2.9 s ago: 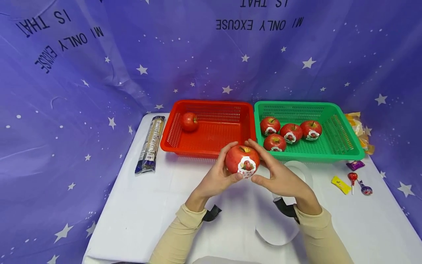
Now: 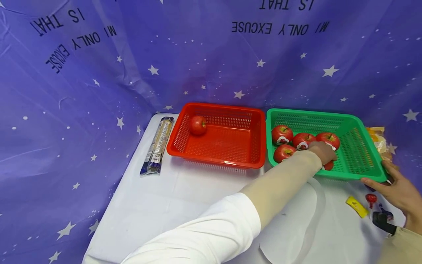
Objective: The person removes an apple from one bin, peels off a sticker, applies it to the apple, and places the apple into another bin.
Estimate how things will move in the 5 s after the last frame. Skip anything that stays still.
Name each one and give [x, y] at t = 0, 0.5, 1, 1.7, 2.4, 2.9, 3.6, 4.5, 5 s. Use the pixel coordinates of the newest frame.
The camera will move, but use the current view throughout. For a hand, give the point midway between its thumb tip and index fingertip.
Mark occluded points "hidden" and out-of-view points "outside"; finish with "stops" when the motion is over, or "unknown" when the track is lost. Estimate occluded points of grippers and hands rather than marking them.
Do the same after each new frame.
red apple: [326, 163] [324, 164] [317, 161] stops
red apple: [198, 125] [198, 125] [198, 125] [198, 125] [198, 125] [198, 125] [196, 126] [219, 143] [240, 199]
right hand: [377, 170] [377, 170] [377, 170] [338, 157] [212, 120] [198, 119] [193, 125] [215, 144] [236, 201]

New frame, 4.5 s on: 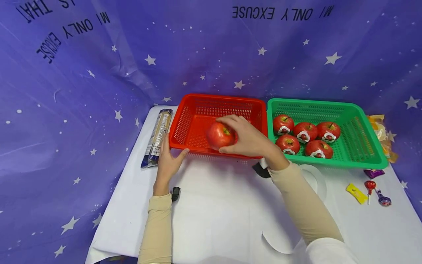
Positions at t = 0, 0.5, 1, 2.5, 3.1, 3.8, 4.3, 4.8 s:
red apple: [220, 136] [243, 190] [244, 187] [250, 192] stops
white sticker backing strip: [315, 194] [315, 194] [315, 194] [294, 211] [276, 190] [291, 189] [282, 192] [276, 190]
apple-print sticker: hidden hidden hidden hidden hidden [281, 192] [279, 184] [276, 182]
left hand: [176, 140] [176, 141] [176, 141] [258, 166] [278, 164] [284, 178] [279, 181] [278, 180]
right hand: [216, 136] [238, 193] [242, 189] [298, 191] [301, 166] [293, 161] unknown

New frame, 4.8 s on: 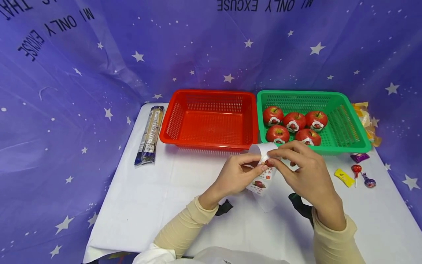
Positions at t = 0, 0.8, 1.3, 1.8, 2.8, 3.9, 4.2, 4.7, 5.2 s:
red apple: [240, 181] [240, 181] [240, 181] [240, 181] [240, 181] [238, 176] [240, 166] [240, 160] [239, 160]
white sticker backing strip: [262, 175] [266, 177] [265, 176] [270, 174] [271, 185] [274, 217] stops
apple-print sticker: [265, 170] [267, 173] [267, 172] [270, 174] [288, 180] [275, 176] [266, 181] [248, 169] [245, 165]
left hand: [268, 168] [267, 160] [266, 163] [268, 160] [269, 170] [239, 176] [238, 164] [239, 151] [239, 150]
right hand: [268, 161] [271, 163] [270, 163] [272, 165] [297, 172] [277, 171] [267, 172] [249, 160] [247, 154]

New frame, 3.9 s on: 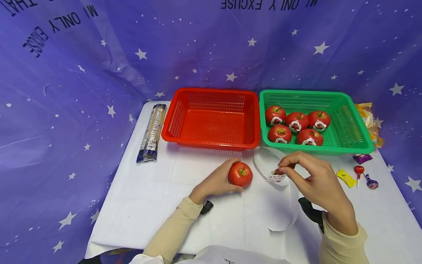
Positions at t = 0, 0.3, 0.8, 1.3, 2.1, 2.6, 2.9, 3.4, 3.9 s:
red apple: [240, 175] [242, 165] [243, 159] [241, 159] [242, 156] [246, 156] [247, 156] [247, 152] hidden
apple-print sticker: [277, 175] [269, 181] [250, 169] [247, 164] [245, 161] [247, 154] [249, 156] [248, 150] hidden
left hand: [240, 175] [240, 163] [241, 150] [241, 149] [243, 145] [249, 153] [248, 152] [248, 146] unknown
right hand: [279, 171] [269, 171] [251, 159] [249, 153] [248, 149] stops

